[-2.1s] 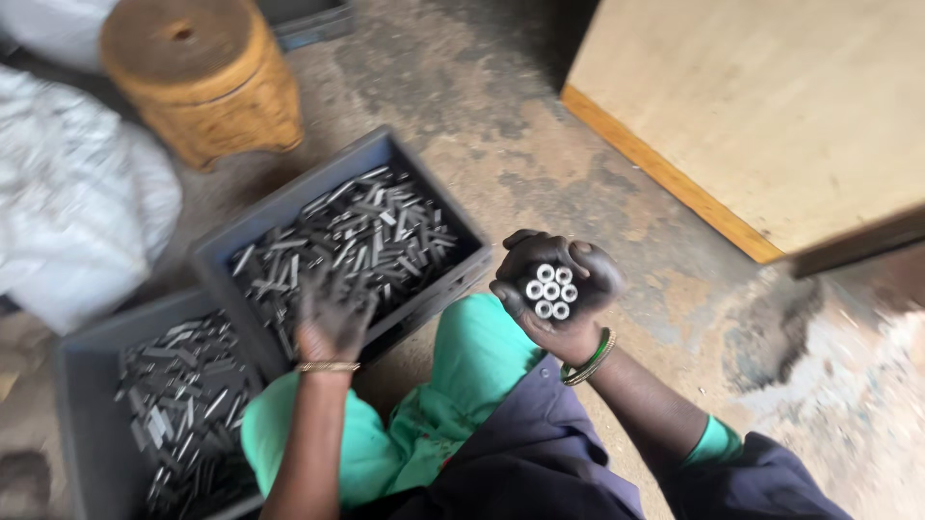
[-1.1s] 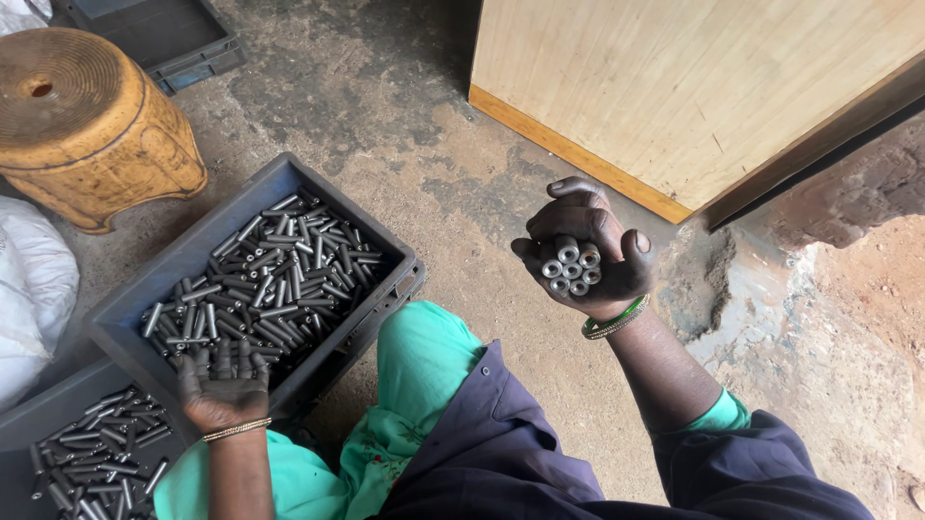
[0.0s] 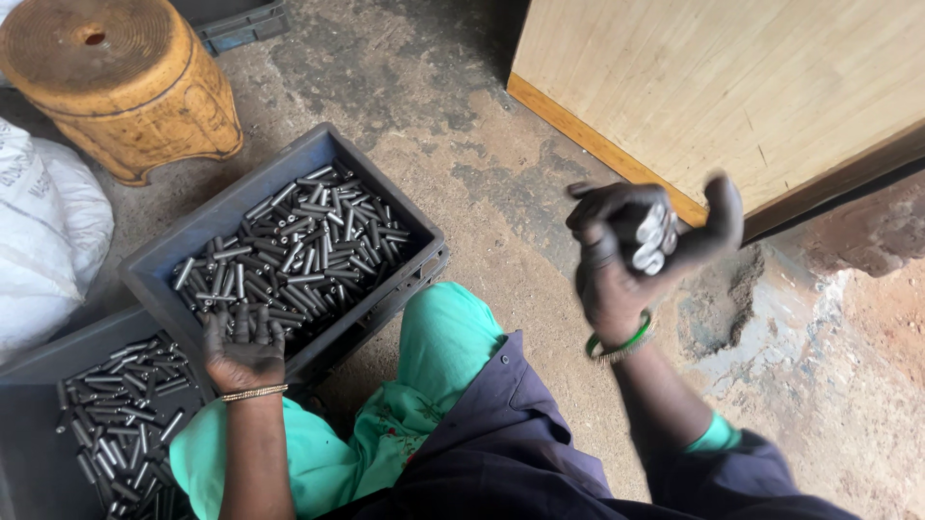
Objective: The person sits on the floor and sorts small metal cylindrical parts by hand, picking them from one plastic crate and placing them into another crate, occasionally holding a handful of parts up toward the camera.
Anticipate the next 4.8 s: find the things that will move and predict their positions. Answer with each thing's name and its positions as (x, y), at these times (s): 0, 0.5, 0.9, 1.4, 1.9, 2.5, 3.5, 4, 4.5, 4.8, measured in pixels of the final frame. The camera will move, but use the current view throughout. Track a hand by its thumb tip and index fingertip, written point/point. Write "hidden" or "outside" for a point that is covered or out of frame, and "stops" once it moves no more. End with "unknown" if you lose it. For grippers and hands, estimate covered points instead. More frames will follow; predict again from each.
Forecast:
handful of short metal tubes: (647, 237) (526, 248) (513, 250) (483, 247) (367, 264) hidden hidden hidden hidden hidden
left hand: (203, 316)/(222, 304) (202, 320)/(215, 314) (196, 324)/(212, 313) (192, 323)/(210, 315) (183, 328)/(194, 311) (100, 359)/(101, 337) (257, 410)/(196, 447) (299, 419)/(240, 435) (281, 408)/(231, 449) (280, 412)/(231, 452)
right hand: (585, 234)/(687, 186) (530, 194)/(533, 196) (513, 192)/(510, 194) (480, 198)/(488, 203) (334, 241)/(343, 242) (284, 287)/(291, 224) (380, 285)/(369, 261) (378, 287)/(369, 264) stops

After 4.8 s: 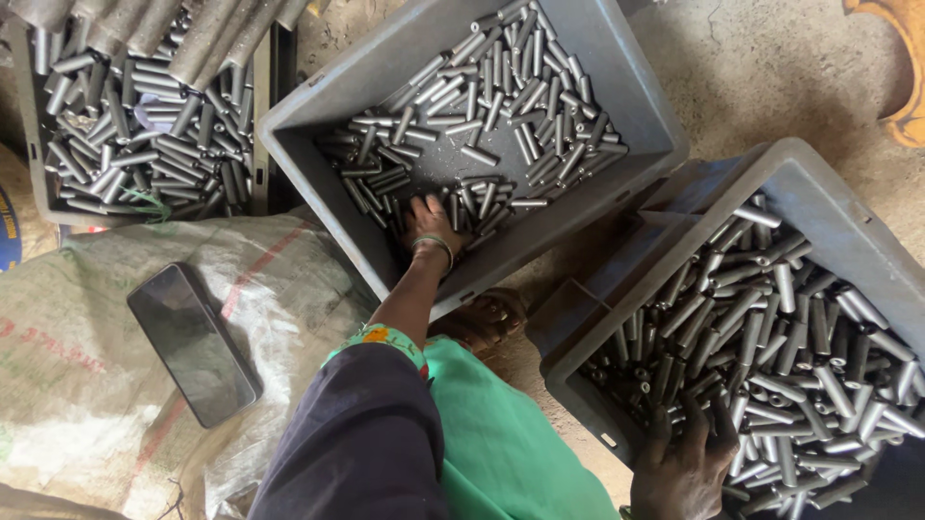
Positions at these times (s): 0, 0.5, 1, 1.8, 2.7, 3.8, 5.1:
handful of short metal tubes: hidden (444, 207) (453, 211) (446, 162) (444, 125) (726, 499) (706, 475)
left hand: (472, 235)/(426, 185) (464, 227)/(447, 197) (472, 220)/(436, 205) (453, 137)/(456, 126) (449, 80)/(456, 65) (761, 514)/(778, 465) (762, 478)/(784, 397)
right hand: (658, 415)/(687, 400) (662, 414)/(685, 398) (661, 414)/(675, 398) (663, 400)/(675, 384) (642, 362)/(662, 354) outside/(824, 482) (663, 502)/(786, 459)

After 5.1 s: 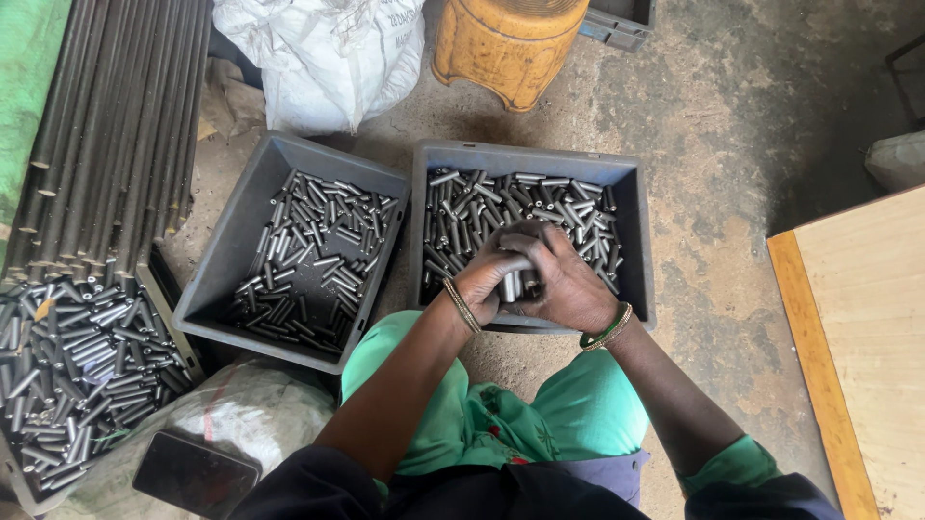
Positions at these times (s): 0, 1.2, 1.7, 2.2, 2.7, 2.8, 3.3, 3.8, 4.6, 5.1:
handful of short metal tubes: (517, 283) (526, 278) (524, 323) (528, 341) (536, 269) (534, 260) (530, 266) (551, 272) (535, 280) (758, 356)
left hand: (533, 261)/(527, 229) (561, 256)/(526, 246) (550, 248)/(545, 282) (555, 259)/(553, 263) (460, 215)/(512, 212) (457, 213)/(508, 206) (457, 209)/(511, 188) (470, 209)/(518, 204) (471, 218)/(523, 207) (440, 193)/(489, 192)
right hand: (515, 313)/(504, 235) (547, 249)/(511, 242) (542, 291)/(525, 293) (531, 313)/(524, 308) (496, 271)/(548, 239) (494, 272)/(550, 240) (495, 265)/(571, 236) (521, 269)/(580, 249) (505, 275)/(562, 257) (718, 314)/(798, 336)

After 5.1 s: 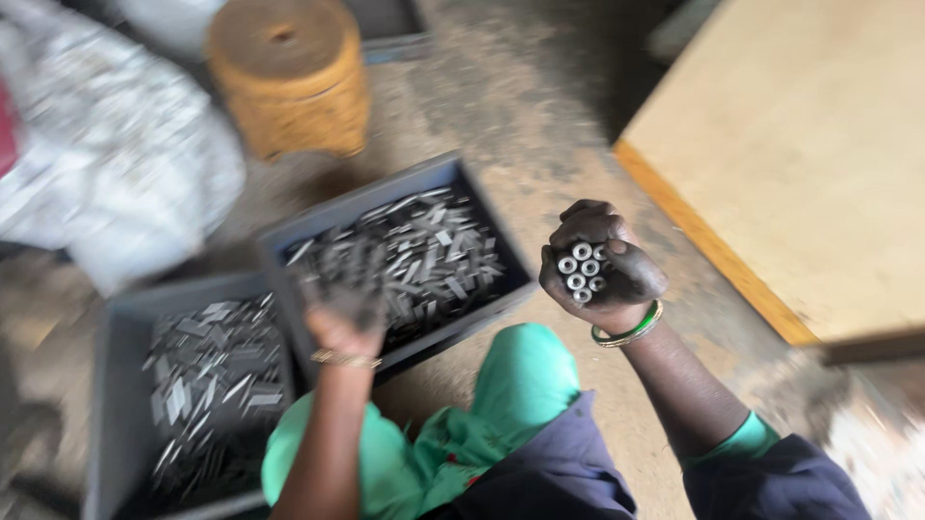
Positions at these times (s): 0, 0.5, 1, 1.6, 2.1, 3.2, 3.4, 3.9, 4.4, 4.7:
handful of short metal tubes: (582, 270) (820, 326) (853, 357) (865, 345) (877, 338) (697, 310) (653, 300) (444, 309) hidden hidden
left hand: (287, 270)/(336, 244) (255, 264)/(300, 255) (267, 258)/(302, 255) (258, 269)/(290, 264) (257, 270)/(285, 266) (274, 271)/(300, 267) (270, 270)/(296, 268) (217, 306)/(243, 292) (178, 360)/(161, 361) (215, 372)/(177, 397)
right hand: (545, 251)/(591, 240) outside/(842, 287) outside/(880, 290) outside/(899, 369) (897, 325)/(880, 321) (723, 263)/(704, 263) (678, 255)/(676, 257) (434, 282)/(430, 276) (378, 312)/(378, 264) (392, 314)/(396, 278)

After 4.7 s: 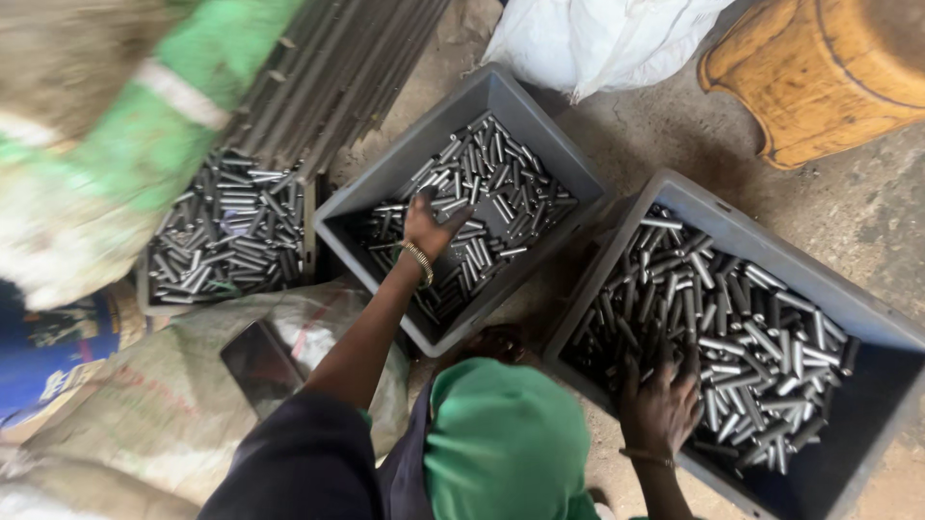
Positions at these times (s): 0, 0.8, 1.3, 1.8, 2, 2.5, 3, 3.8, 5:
handful of short metal tubes: hidden hidden hidden hidden hidden hidden hidden (438, 253) (421, 224)
left hand: (474, 209)/(433, 187) (523, 183)/(493, 139) (504, 248)/(496, 207) (473, 280)/(470, 256) (443, 251)/(392, 222) (479, 281)/(443, 244) (458, 280)/(446, 242) (462, 277)/(444, 244) (438, 200)/(435, 195)
right hand: (630, 354)/(670, 332) (635, 427)/(667, 397) (634, 423)/(662, 397) (630, 407)/(655, 384) (628, 399)/(651, 377) (630, 398)/(653, 380) (633, 396)/(654, 380) (638, 400)/(658, 383) (627, 371)/(647, 357)

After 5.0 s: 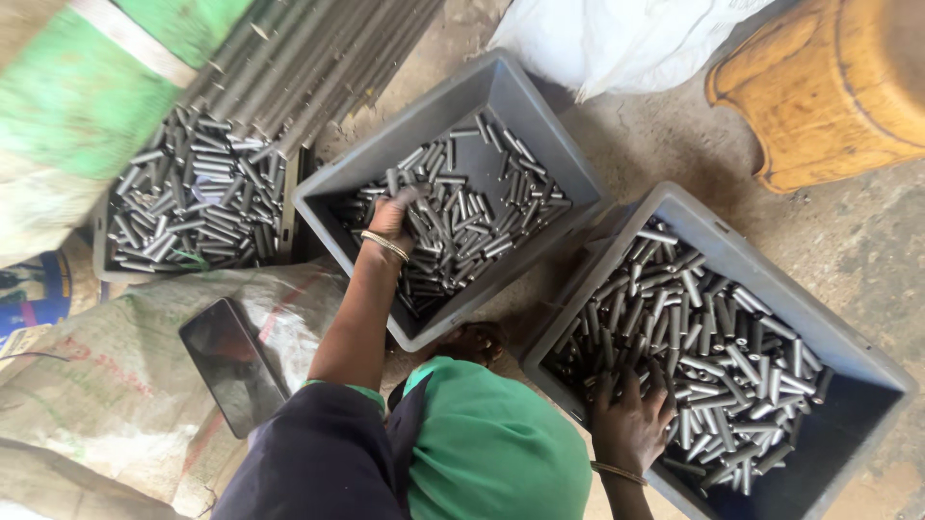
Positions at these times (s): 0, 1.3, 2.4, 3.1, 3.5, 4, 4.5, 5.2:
handful of short metal tubes: (409, 208) hidden (673, 492) outside outside outside outside outside
left hand: (429, 184)/(426, 179) (769, 470)/(743, 415) (734, 500)/(690, 471) (686, 465)/(665, 460) (767, 460)/(719, 424) outside outside outside
right hand: (603, 377)/(624, 365) (767, 449)/(744, 416) (752, 479)/(708, 439) outside/(624, 511) outside/(678, 495) outside/(709, 494) outside/(694, 498) outside/(652, 513)

